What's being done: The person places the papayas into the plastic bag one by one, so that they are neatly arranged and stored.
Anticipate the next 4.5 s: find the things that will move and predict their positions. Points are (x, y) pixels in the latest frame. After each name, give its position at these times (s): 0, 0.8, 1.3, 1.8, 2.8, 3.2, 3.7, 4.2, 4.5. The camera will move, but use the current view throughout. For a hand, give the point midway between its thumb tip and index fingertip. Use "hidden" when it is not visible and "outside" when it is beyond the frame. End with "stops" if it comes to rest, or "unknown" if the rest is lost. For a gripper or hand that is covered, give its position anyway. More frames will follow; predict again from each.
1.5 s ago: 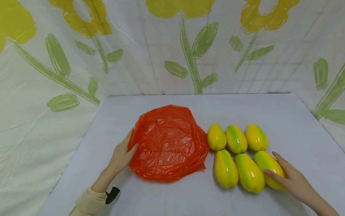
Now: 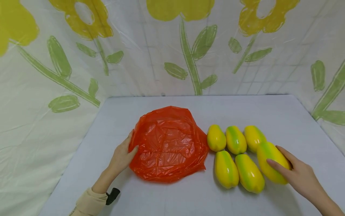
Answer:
yellow-green papaya: (273, 163) (257, 153) (242, 148) (227, 146) (202, 141) (196, 140) (187, 137) (174, 138) (165, 137)
right hand: (273, 150) (257, 143) (242, 139) (226, 136) (199, 132) (193, 130) (183, 128) (169, 128) (160, 128)

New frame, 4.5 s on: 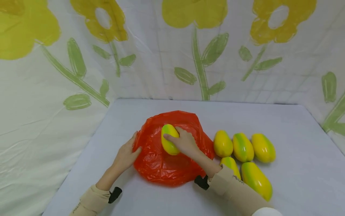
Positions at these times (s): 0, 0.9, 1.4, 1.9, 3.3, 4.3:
yellow-green papaya: (171, 139) (158, 133) stops
right hand: (167, 131) (156, 127) stops

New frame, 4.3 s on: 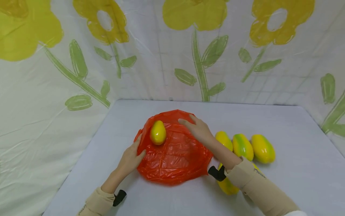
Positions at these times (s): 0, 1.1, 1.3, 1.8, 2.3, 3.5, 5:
yellow-green papaya: (256, 171) (256, 171) (256, 171) (256, 171) (256, 171) (254, 180) (255, 182)
right hand: (183, 117) (207, 142) (216, 147) (240, 160) (260, 161) (250, 170) (252, 172)

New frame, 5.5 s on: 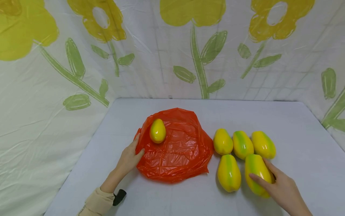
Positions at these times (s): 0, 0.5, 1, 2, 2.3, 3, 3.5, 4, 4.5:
yellow-green papaya: (259, 175) (253, 169) (251, 165) (245, 160) (237, 155) (219, 147) (207, 138) (198, 134) (190, 130)
right hand: (257, 164) (251, 157) (250, 154) (244, 149) (235, 145) (217, 137) (204, 127) (195, 124) (188, 120)

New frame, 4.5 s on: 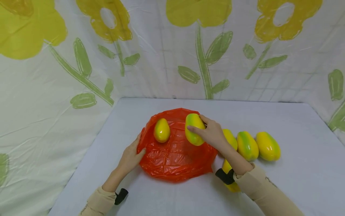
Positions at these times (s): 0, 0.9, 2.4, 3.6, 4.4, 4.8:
yellow-green papaya: (195, 129) (181, 127) (177, 127) stops
right hand: (192, 120) (178, 122) (175, 120) (176, 119) (183, 118) (197, 125)

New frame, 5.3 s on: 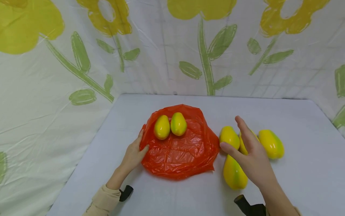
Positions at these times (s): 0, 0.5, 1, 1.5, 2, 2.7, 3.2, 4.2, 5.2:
yellow-green papaya: (235, 172) (235, 172) (235, 172) (235, 172) (235, 171) (235, 171) (237, 170) (234, 162) (222, 154)
right hand: (228, 129) (233, 142) (233, 153) (232, 160) (231, 164) (232, 164) (234, 164) (230, 158) (218, 149)

